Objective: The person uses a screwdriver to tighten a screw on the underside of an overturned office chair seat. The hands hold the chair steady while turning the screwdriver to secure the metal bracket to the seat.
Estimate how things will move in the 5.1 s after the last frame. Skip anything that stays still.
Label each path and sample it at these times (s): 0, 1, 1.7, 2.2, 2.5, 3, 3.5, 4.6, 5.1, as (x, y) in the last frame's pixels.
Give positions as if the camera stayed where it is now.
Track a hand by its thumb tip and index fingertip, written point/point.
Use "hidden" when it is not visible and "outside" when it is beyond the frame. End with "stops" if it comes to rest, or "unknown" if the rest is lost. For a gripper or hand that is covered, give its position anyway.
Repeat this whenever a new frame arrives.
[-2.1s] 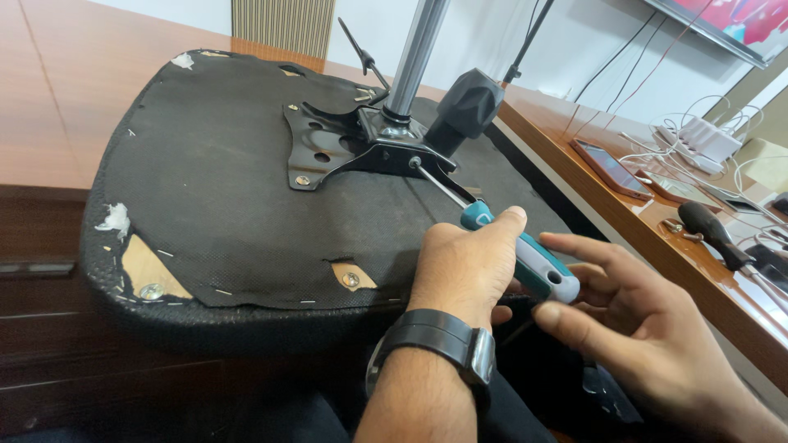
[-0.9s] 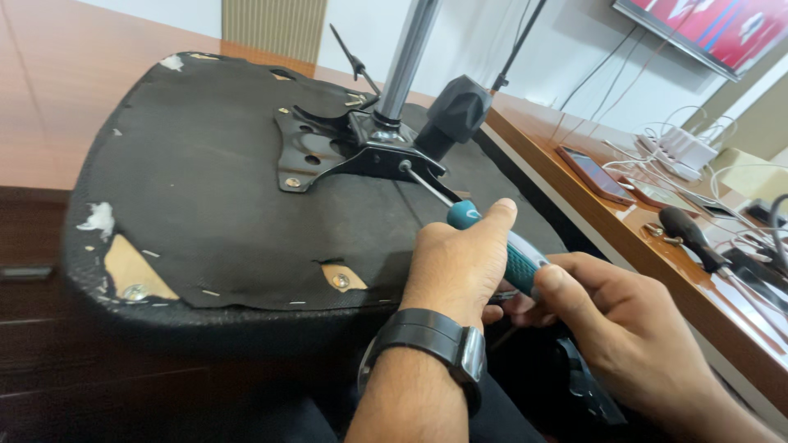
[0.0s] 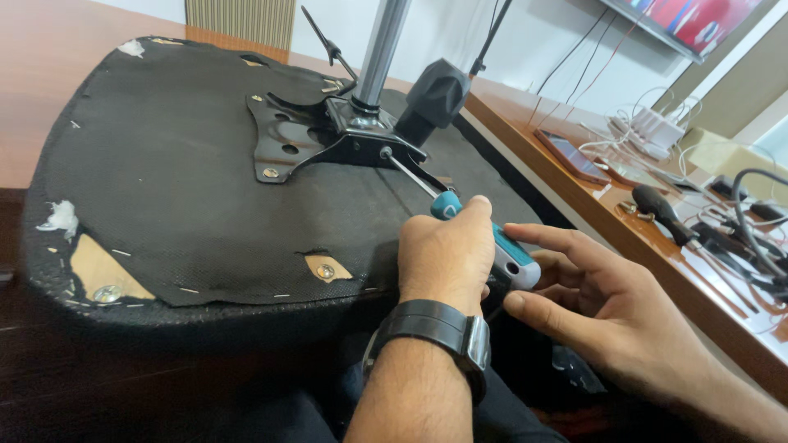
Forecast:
left hand: (480, 200)/(483, 234) (473, 189)/(483, 233) (463, 175)/(479, 228) (444, 178)/(466, 220) (451, 188)/(469, 222) (476, 188)/(472, 224) (489, 192)/(466, 232) (479, 186)/(482, 237) (474, 191)/(467, 232)
right hand: (523, 307)/(506, 235) (525, 285)/(500, 271) (516, 287)/(494, 255) (524, 262)/(490, 263) (524, 300)/(498, 229) (527, 298)/(513, 225) (529, 301)/(506, 230) (530, 278)/(512, 231) (521, 289)/(506, 232)

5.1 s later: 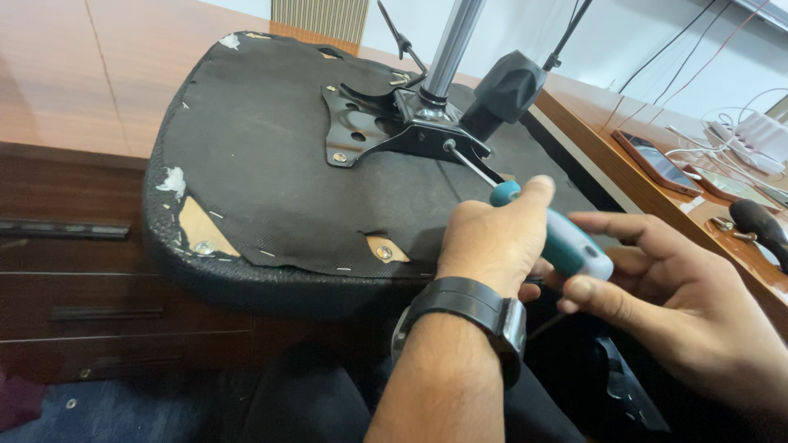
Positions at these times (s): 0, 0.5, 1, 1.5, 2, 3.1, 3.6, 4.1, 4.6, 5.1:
teal and gray screwdriver: (539, 220) (532, 222) (529, 224) (535, 219) (542, 215) (548, 216) (551, 213) (547, 222) (555, 217) (556, 215)
left hand: (544, 183)/(532, 226) (567, 183)/(537, 225) (552, 183)/(528, 214) (552, 195)/(530, 216) (555, 197)/(547, 209) (568, 188)/(548, 211) (560, 184)/(534, 209) (559, 198)/(541, 219) (565, 193)/(540, 210) (572, 181)/(555, 214)
right hand: (588, 288)/(574, 229) (584, 299)/(570, 230) (586, 317)/(564, 231) (587, 268)/(585, 222) (605, 259)/(595, 227) (592, 283)/(590, 218) (605, 280)/(597, 214) (589, 290)/(590, 237) (628, 260)/(610, 252) (630, 257)/(603, 253)

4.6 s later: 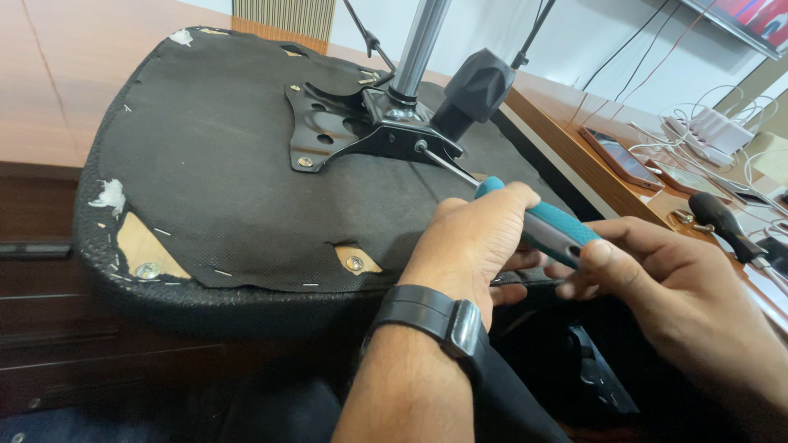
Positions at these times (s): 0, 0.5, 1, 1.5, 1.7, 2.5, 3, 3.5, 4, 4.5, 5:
left hand: (533, 191)/(509, 208) (538, 179)/(523, 212) (541, 177)/(520, 213) (541, 173)/(521, 213) (539, 179)/(515, 214) (523, 175)/(496, 202) (511, 174)/(495, 205) (512, 171)/(508, 205) (509, 175)/(499, 207) (515, 173)/(511, 207) (517, 175)/(510, 214)
right hand: (596, 255)/(579, 247) (598, 252)/(572, 248) (604, 247)/(578, 246) (601, 242)/(579, 221) (576, 281)/(565, 221) (585, 260)/(565, 242) (586, 264)/(563, 235) (588, 254)/(559, 246) (590, 251)/(566, 238) (585, 254)/(562, 235) (582, 262)/(561, 240)

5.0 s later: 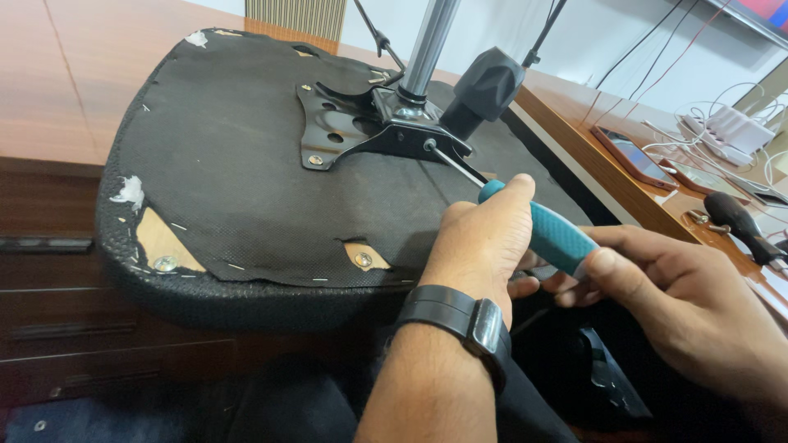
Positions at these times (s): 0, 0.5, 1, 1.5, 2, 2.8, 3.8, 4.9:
left hand: (528, 176)/(521, 215) (529, 181)/(519, 214) (543, 175)/(526, 208) (542, 175)/(526, 206) (540, 174)/(525, 211) (553, 184)/(545, 207) (538, 180)/(525, 208) (533, 181)/(511, 212)
right hand: (593, 263)/(572, 242) (601, 256)/(570, 232) (594, 268)/(568, 219) (600, 270)/(573, 218) (601, 269)/(574, 223) (599, 261)/(583, 207) (597, 283)/(577, 211) (591, 285)/(569, 218)

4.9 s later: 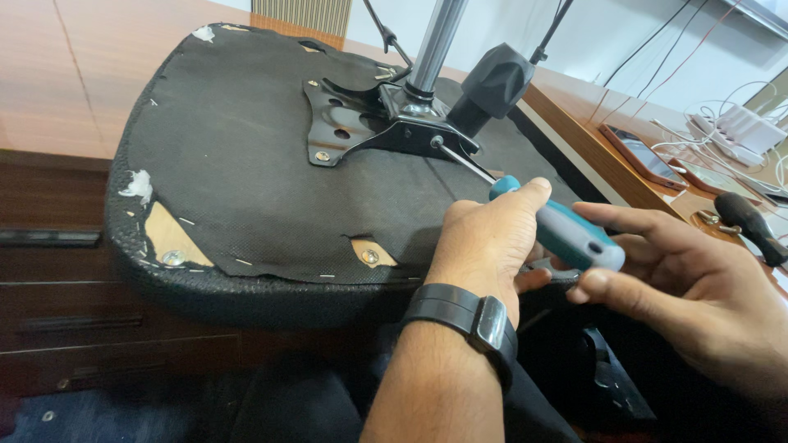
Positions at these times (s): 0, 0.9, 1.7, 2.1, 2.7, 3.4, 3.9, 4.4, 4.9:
left hand: (542, 177)/(517, 208) (536, 169)/(520, 194) (534, 174)/(514, 197) (537, 171)/(521, 197) (537, 168)/(528, 201) (534, 175)/(503, 201) (535, 172)/(506, 198) (526, 169)/(503, 194) (529, 169)/(515, 190)
right hand: (598, 283)/(576, 216) (623, 247)/(598, 227) (604, 286)/(581, 216) (620, 244)/(586, 247) (605, 260)/(581, 236) (597, 292)/(571, 216) (596, 284)/(575, 217) (589, 281)/(577, 215) (596, 282)/(569, 224)

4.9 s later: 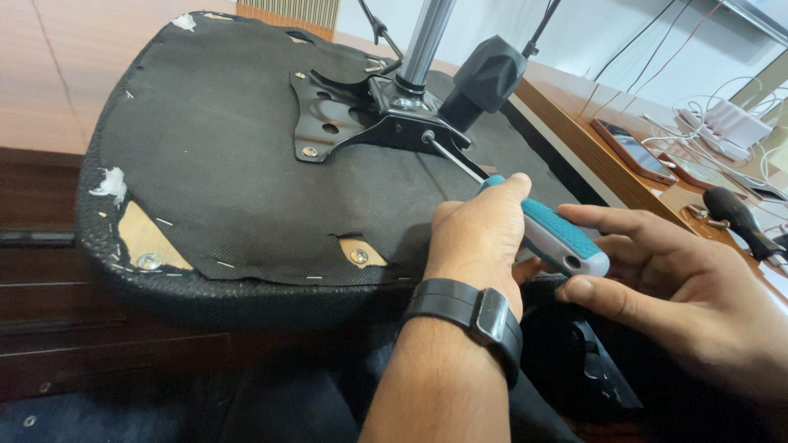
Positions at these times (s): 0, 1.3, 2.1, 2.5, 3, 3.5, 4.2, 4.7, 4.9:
teal and gray screwdriver: (524, 212) (529, 208) (529, 206) (522, 213) (528, 209) (531, 208) (522, 214) (531, 200) (533, 192)
left hand: (524, 165)/(511, 186) (524, 161)/(506, 189) (535, 159)/(522, 194) (532, 169)/(500, 196) (518, 161)/(509, 187) (523, 157)/(517, 189) (516, 168)/(509, 187) (521, 167)/(524, 181) (531, 145)/(524, 173)
right hand: (592, 281)/(565, 221) (609, 250)/(583, 218) (596, 258)/(567, 223) (585, 283)/(565, 220) (593, 271)/(578, 223) (607, 258)/(575, 222) (592, 263)/(569, 232) (628, 228)/(589, 245) (593, 279)/(578, 185)

